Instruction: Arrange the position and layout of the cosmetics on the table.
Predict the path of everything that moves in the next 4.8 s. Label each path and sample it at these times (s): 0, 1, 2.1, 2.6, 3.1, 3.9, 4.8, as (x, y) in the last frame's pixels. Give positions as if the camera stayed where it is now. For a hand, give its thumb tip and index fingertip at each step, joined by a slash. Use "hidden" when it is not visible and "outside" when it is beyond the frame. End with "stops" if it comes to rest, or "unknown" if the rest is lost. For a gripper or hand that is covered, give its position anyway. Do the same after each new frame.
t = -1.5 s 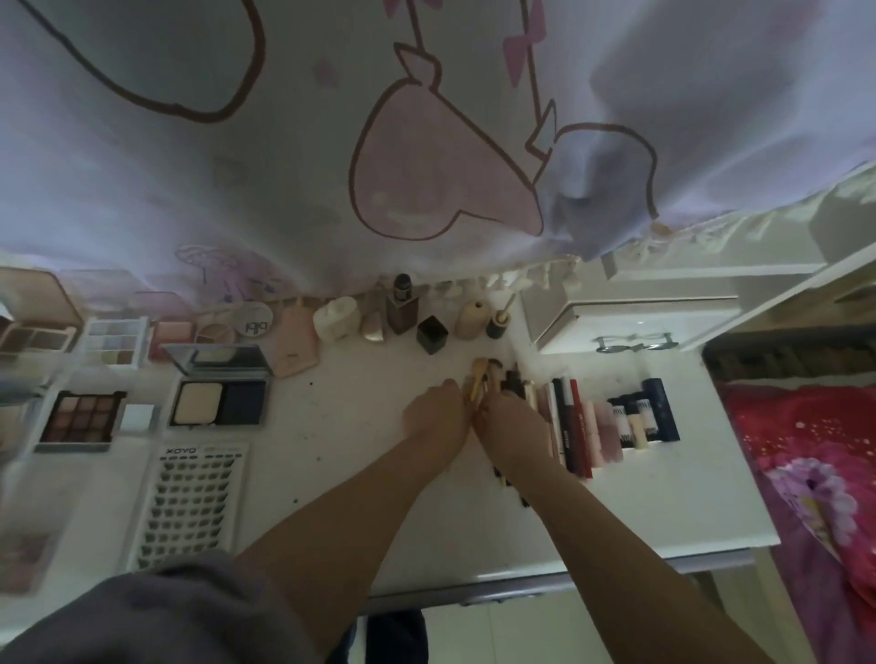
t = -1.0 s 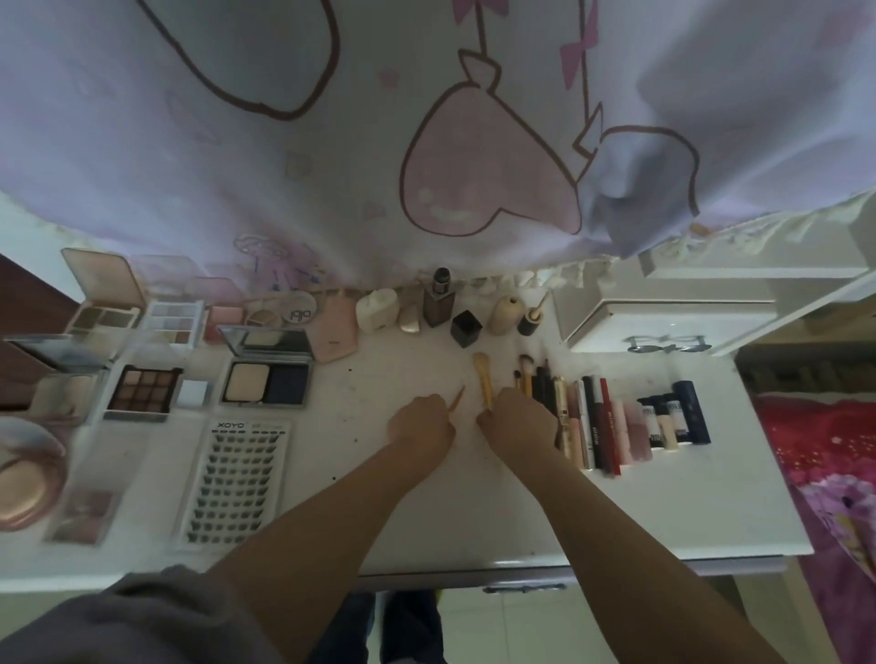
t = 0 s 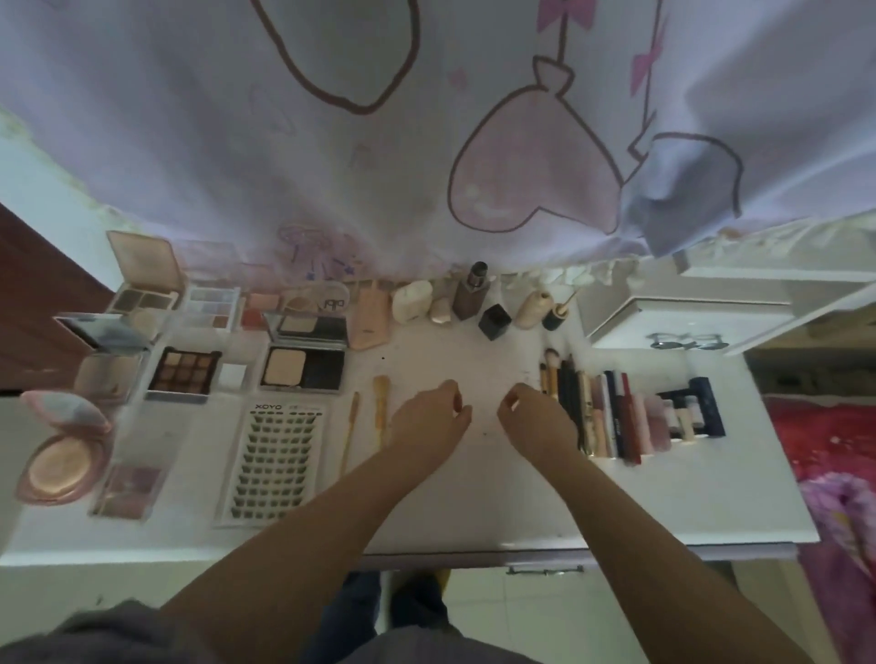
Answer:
black-handled makeup brush: (543, 378) (431, 437) (406, 447) stops
wooden brush with dark bristles: (553, 375) (477, 395) (401, 428) stops
slim black makeup pencil: (563, 404) (563, 404) (571, 405) (577, 404) (613, 431) (425, 431) (481, 427)
left hand: (467, 403)/(453, 408) (427, 412)/(424, 419) (558, 402)/(550, 411) (546, 405)/(536, 403) (563, 415)/(549, 419) (423, 400)/(396, 388) (563, 397)/(554, 401)
right hand: (504, 396)/(508, 406) (469, 397)/(485, 404) (569, 370)/(570, 382) (548, 379)/(563, 403) (565, 409)/(576, 438) (445, 401)/(457, 418) (576, 355)/(574, 360)

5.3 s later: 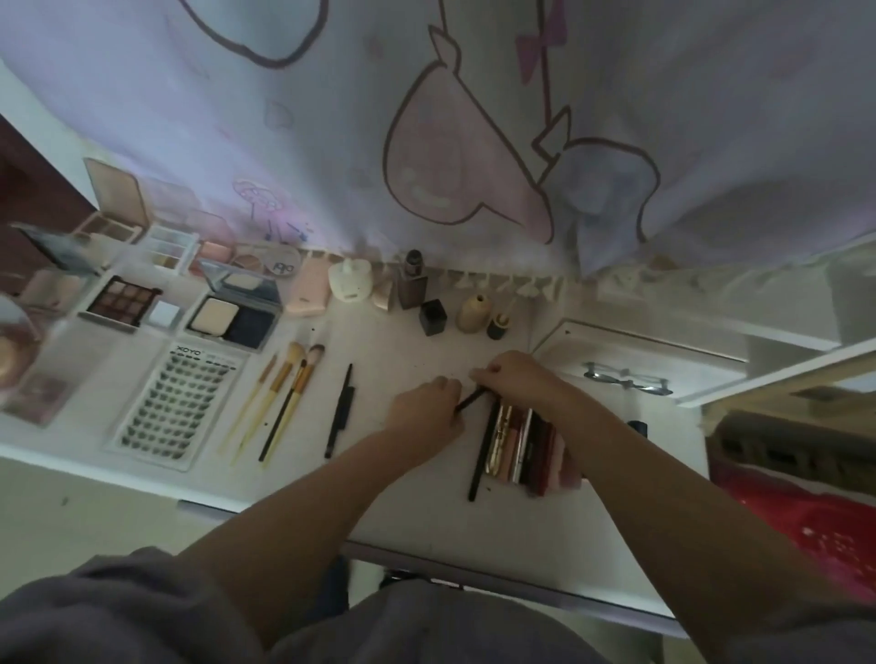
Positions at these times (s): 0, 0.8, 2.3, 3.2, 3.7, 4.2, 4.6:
black eyeliner pencil: (468, 401) (404, 427) (318, 416) stops
long black eyebrow pencil: (483, 449) (483, 449) (486, 432) (420, 404) (356, 432) (325, 424) (304, 467)
clear pencil cap: hidden hidden hidden hidden (440, 420) (375, 411) (376, 411)
left hand: (457, 407)/(449, 402) (415, 422)/(408, 418) (484, 406)/(476, 403) (437, 397)/(431, 403) (392, 369)/(393, 387) (381, 360)/(364, 369) (419, 363)/(401, 372)
right hand: (469, 369)/(486, 397) (416, 420)/(415, 444) (505, 359)/(518, 368) (440, 390)/(445, 402) (445, 415)/(448, 413) (382, 404)/(392, 418) (476, 392)/(482, 407)

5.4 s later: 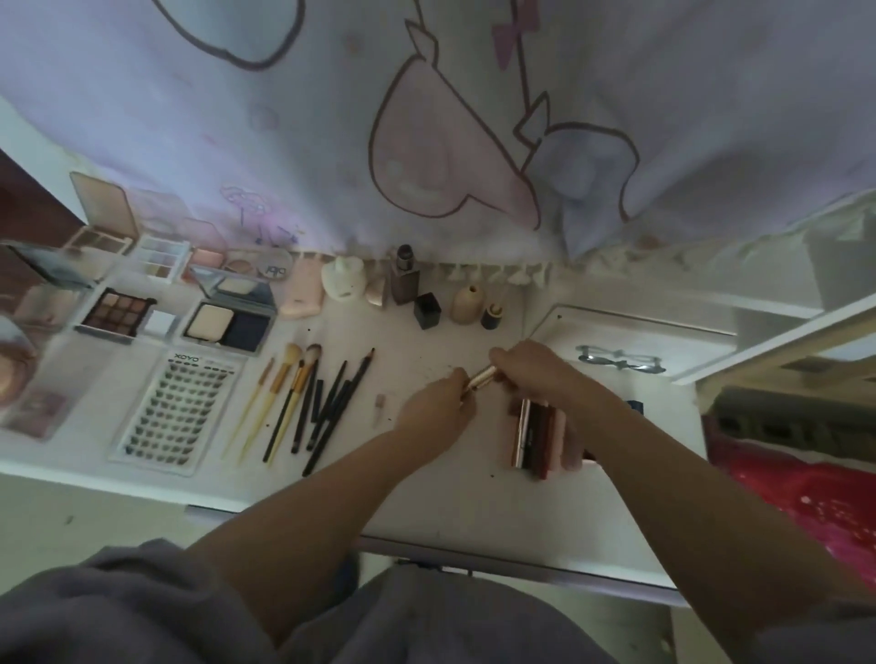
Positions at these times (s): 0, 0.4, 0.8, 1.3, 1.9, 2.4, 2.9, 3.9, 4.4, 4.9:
gold mascara tube: (478, 381) (441, 364) (434, 364) (432, 358) (437, 354) (434, 354) (388, 367) (379, 406) (367, 406) (367, 406)
gold-handled mascara wand: hidden hidden hidden hidden hidden hidden (465, 374) (394, 409) (380, 407) (380, 407)
pink lip gloss tube: (513, 431) (513, 431) (513, 431) (513, 431) (513, 431) (513, 431) (513, 431) (513, 431) (513, 431) (506, 397)
left hand: (472, 392)/(462, 390) (450, 362)/(436, 375) (435, 368)/(421, 369) (436, 361)/(423, 363) (442, 362)/(430, 362) (438, 362)/(428, 361) (389, 370)/(384, 371) (384, 374)/(357, 388) (492, 398)/(481, 398) (502, 404)/(485, 405)
right hand: (488, 350)/(496, 380) (452, 339)/(457, 360) (447, 335)/(455, 372) (453, 341)/(455, 363) (461, 337)/(463, 361) (452, 331)/(450, 358) (472, 377)/(475, 377) (390, 415)/(399, 419) (532, 381)/(524, 386) (499, 363)/(514, 398)

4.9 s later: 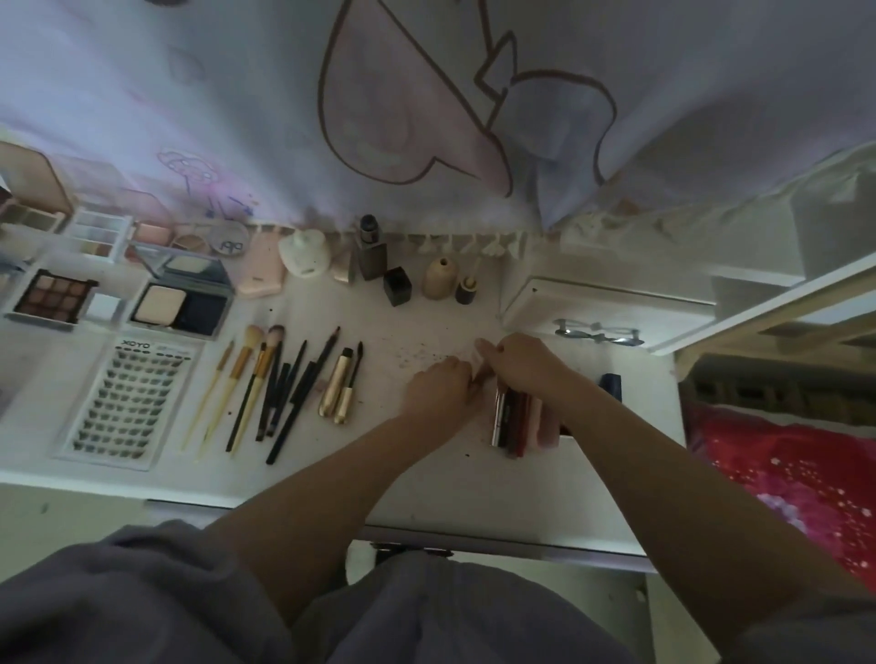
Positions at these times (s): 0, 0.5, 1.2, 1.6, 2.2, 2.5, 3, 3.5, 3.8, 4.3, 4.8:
pink lip gloss tube: (480, 375) (403, 365) (378, 356) (384, 356) (388, 355) (335, 359) (375, 377) (369, 391) (364, 392) (357, 394) (357, 394)
pink lip gloss applicator: hidden hidden hidden hidden hidden (466, 346) (415, 388) (386, 385) (380, 385) (371, 384) (371, 384)
slim silver mascara tube: (498, 416) (498, 416) (498, 416) (498, 416) (498, 416) (498, 416) (498, 416) (498, 416) (491, 401) (480, 377) (407, 358)
left hand: (477, 382)/(460, 384) (401, 358)/(394, 382) (376, 350)/(366, 366) (380, 354)/(369, 366) (390, 352)/(377, 365) (337, 352)/(324, 370) (377, 369)/(355, 391) (371, 363)/(349, 373) (423, 359)/(413, 362) (477, 390)/(464, 392) (401, 356)/(390, 365)
right hand: (474, 340)/(490, 376) (415, 337)/(423, 358) (403, 343)/(402, 349) (407, 333)/(408, 361) (429, 335)/(426, 359) (482, 351)/(476, 351) (407, 399)/(413, 412) (373, 386)/(387, 407) (471, 358)/(476, 369) (487, 346)/(499, 370) (422, 336)/(425, 355)

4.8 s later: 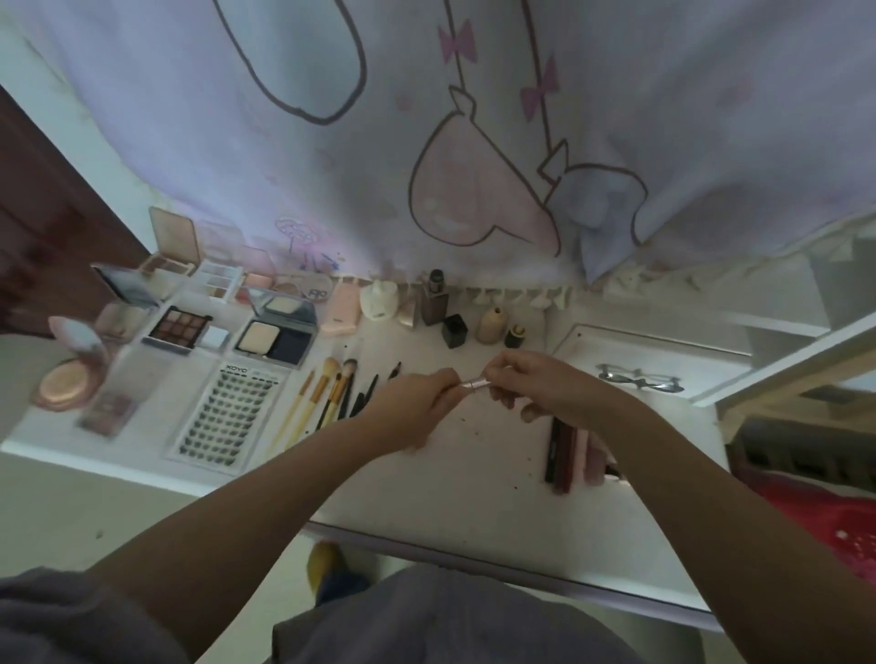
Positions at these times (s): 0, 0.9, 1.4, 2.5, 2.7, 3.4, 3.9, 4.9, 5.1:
slim silver mascara tube: (469, 385) (452, 381) (451, 383) (446, 413) (444, 418) (439, 419) stops
silver-handled mascara wand: hidden hidden hidden (505, 418) (468, 411) (451, 427) stops
black makeup pen: (552, 452) (552, 452) (552, 452) (552, 452) (552, 452) (552, 452) (551, 411) (470, 399) (461, 421)
black pen cap: hidden hidden hidden hidden hidden hidden hidden (550, 384) (516, 429)
left hand: (463, 384)/(451, 392) (451, 377)/(439, 382) (451, 381)/(439, 386) (450, 406)/(439, 410) (451, 408)/(437, 413) (505, 398)/(493, 396) (543, 415)/(529, 408) (471, 400)/(470, 414) (469, 389)/(453, 413)
right hand: (483, 366)/(484, 383) (479, 359)/(479, 385) (483, 357)/(483, 383) (519, 431)/(516, 432) (478, 432)/(482, 433) (556, 396)/(555, 409) (552, 393)/(559, 407) (548, 389)/(545, 396) (513, 415)/(513, 431)

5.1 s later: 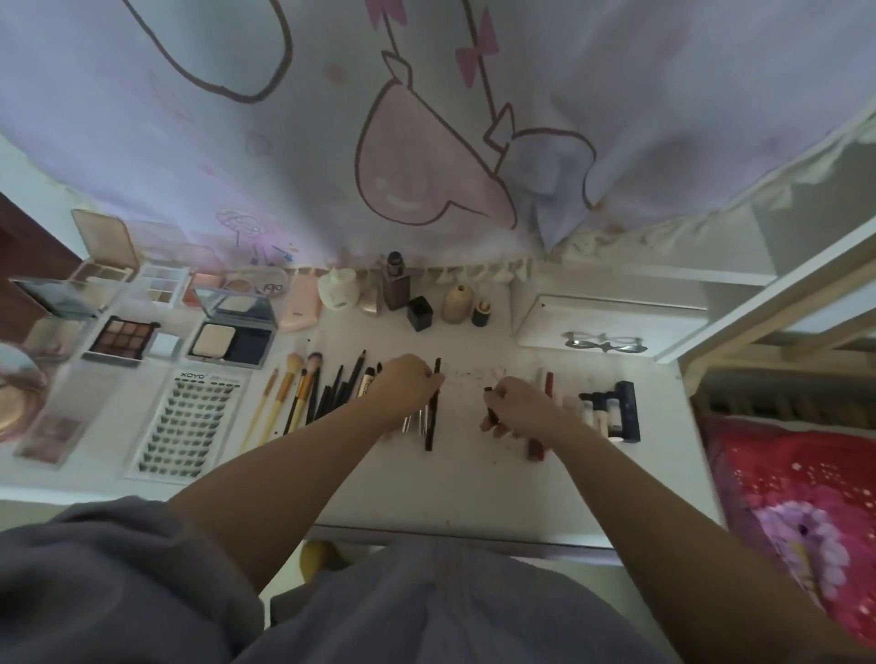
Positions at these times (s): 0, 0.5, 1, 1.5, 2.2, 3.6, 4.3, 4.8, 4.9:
black pen cap: (490, 405) (450, 419) stops
dark red lip gloss tube: hidden hidden (542, 416) (516, 388) (484, 447) (570, 374) (526, 367) (515, 382) (519, 384)
left hand: (439, 371)/(425, 397) (439, 370)/(418, 384) (541, 397)/(527, 401) (513, 392)/(500, 388) (475, 428)/(466, 419) (549, 369)/(535, 366) (513, 365)/(503, 360) (501, 375)/(496, 374) (508, 377)/(500, 376)
right hand: (486, 392)/(487, 407) (453, 392)/(463, 411) (546, 368)/(549, 381) (524, 369)/(527, 387) (502, 390)/(507, 444) (567, 353)/(567, 373) (542, 342)/(543, 376) (534, 365)/(535, 386) (539, 357)/(543, 397)

